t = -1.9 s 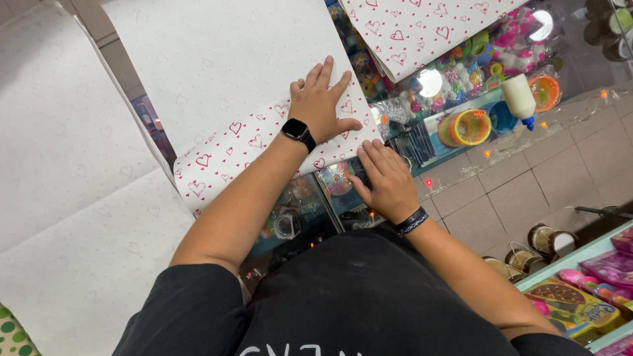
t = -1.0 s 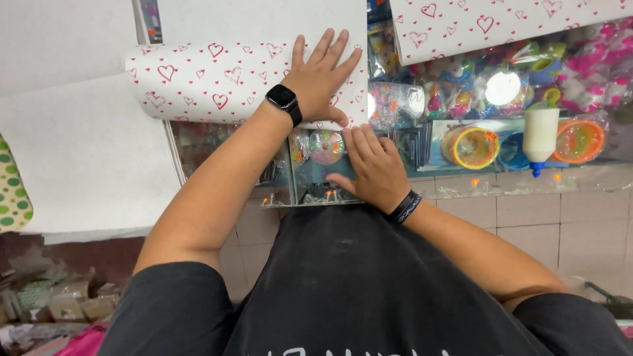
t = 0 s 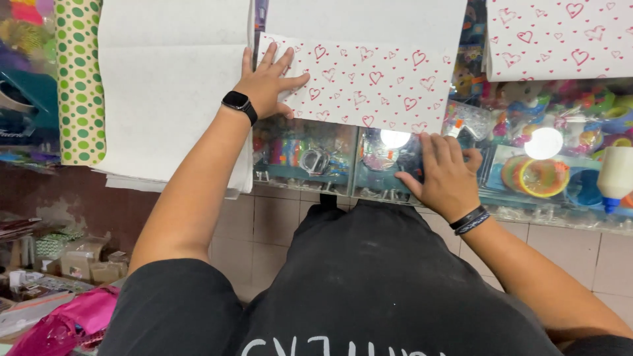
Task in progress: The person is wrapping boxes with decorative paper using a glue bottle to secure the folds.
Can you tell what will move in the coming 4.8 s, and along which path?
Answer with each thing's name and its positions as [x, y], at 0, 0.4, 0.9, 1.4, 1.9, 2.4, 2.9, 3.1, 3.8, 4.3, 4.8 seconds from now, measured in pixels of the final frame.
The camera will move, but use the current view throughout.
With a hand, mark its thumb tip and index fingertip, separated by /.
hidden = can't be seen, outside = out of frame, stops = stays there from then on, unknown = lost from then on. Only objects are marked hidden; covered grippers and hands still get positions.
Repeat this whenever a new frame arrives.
white wrapping paper sheet with red hearts: [361, 49] [358, 46] [353, 19] [353, 19] [353, 19] [353, 19] [353, 19] [353, 19] [353, 19] [356, 17] [357, 64]
left hand: [293, 116]/[309, 79] [261, 112]/[283, 73] [258, 98]/[282, 72] [385, 170]/[405, 134] [422, 153]/[420, 108] [440, 185]/[448, 146] [455, 194]/[479, 170] [449, 205]/[473, 197] [467, 211]/[475, 194] [454, 155]/[438, 113] [466, 212]/[437, 161]
right hand: [396, 175]/[424, 135] [397, 170]/[419, 136] [400, 167]/[441, 136] [421, 173]/[434, 165] [401, 198]/[395, 189] [403, 237]/[401, 218] [400, 243]/[412, 238] [404, 242]/[416, 238] [448, 249]/[447, 245] [444, 237]/[445, 242] [439, 237]/[437, 244]

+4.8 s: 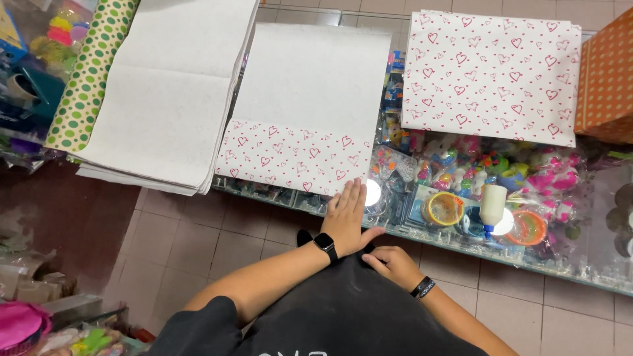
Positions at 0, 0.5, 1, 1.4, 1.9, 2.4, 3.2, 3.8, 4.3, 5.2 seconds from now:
white wrapping paper sheet with red hearts: [309, 104] [310, 123] [302, 150] [265, 197] [290, 161] [315, 151] [299, 149] [312, 136] [291, 140] [304, 146]
left hand: [384, 231]/[364, 187] [315, 214]/[320, 239] [282, 221]/[291, 240] [225, 251]/[206, 267] [184, 162]/[190, 154] [224, 119]/[228, 115] [206, 132]/[211, 129] [255, 117]/[256, 106] [288, 117]/[291, 126] [303, 94]/[298, 92]
right hand: [364, 256]/[365, 264] [359, 266]/[364, 276] [310, 287]/[318, 294] [271, 314]/[276, 317] [312, 271]/[315, 263] [386, 248]/[386, 247] [378, 171]/[377, 174] [360, 147]/[357, 156] [317, 144]/[317, 156] [295, 161]/[312, 151]

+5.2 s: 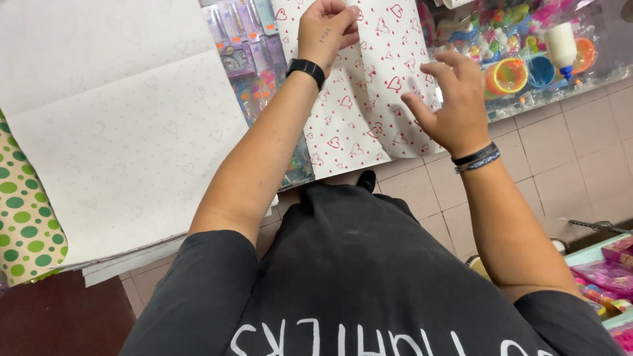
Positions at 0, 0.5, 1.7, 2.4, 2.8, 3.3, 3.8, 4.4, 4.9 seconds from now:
white wrapping paper sheet with red hearts: [361, 84] [366, 85] [363, 88] [360, 87] [359, 75] [361, 70] [362, 75] [357, 74] [357, 71]
left hand: [357, 12]/[347, 13] [373, 2]/outside [343, 26]/[338, 29] [345, 23]/[342, 25] [341, 16]/[337, 18] [341, 15]/[337, 18] [340, 18]/[336, 12] [380, 145]/[375, 141] [380, 149]/[376, 145]
right hand: [404, 96]/[423, 72] [422, 160]/[444, 115] [405, 156]/[404, 138] [405, 155]/[410, 129] [405, 152]/[400, 129] [419, 147]/[386, 141] [415, 150]/[383, 145] [399, 152]/[380, 146] [399, 150]/[386, 139]

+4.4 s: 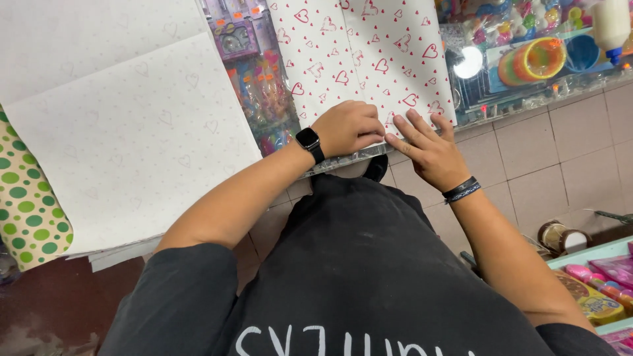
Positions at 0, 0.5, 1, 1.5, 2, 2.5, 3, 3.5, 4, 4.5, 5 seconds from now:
white wrapping paper sheet with red hearts: [362, 57] [362, 53] [362, 50] [366, 52] [363, 43] [369, 40] [359, 37] [358, 42] [361, 46] [359, 45] [357, 51]
left hand: [384, 138]/[378, 134] [384, 142]/[379, 137] [382, 142]/[378, 138] [445, 132]/[440, 124] [446, 128]/[443, 120] [446, 137]/[447, 124] [426, 136]/[425, 141] [413, 130]/[422, 95] [405, 114]/[432, 78] [399, 12]/outside outside
right hand: [406, 144]/[385, 137] [406, 142]/[391, 130] [450, 139]/[442, 112] [476, 138]/[452, 111] [424, 53]/[425, 7] outside [368, 11]/outside [373, 151]/[373, 120] [374, 163]/[369, 116] [377, 166]/[370, 121] [404, 123]/[415, 90]

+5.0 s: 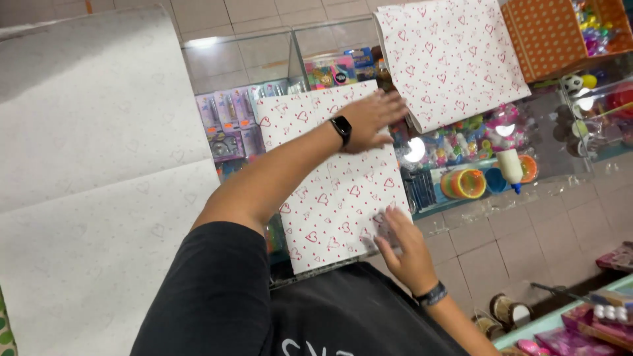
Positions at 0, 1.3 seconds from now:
right hand: [375, 242]/[383, 216] [386, 266]/[409, 229]

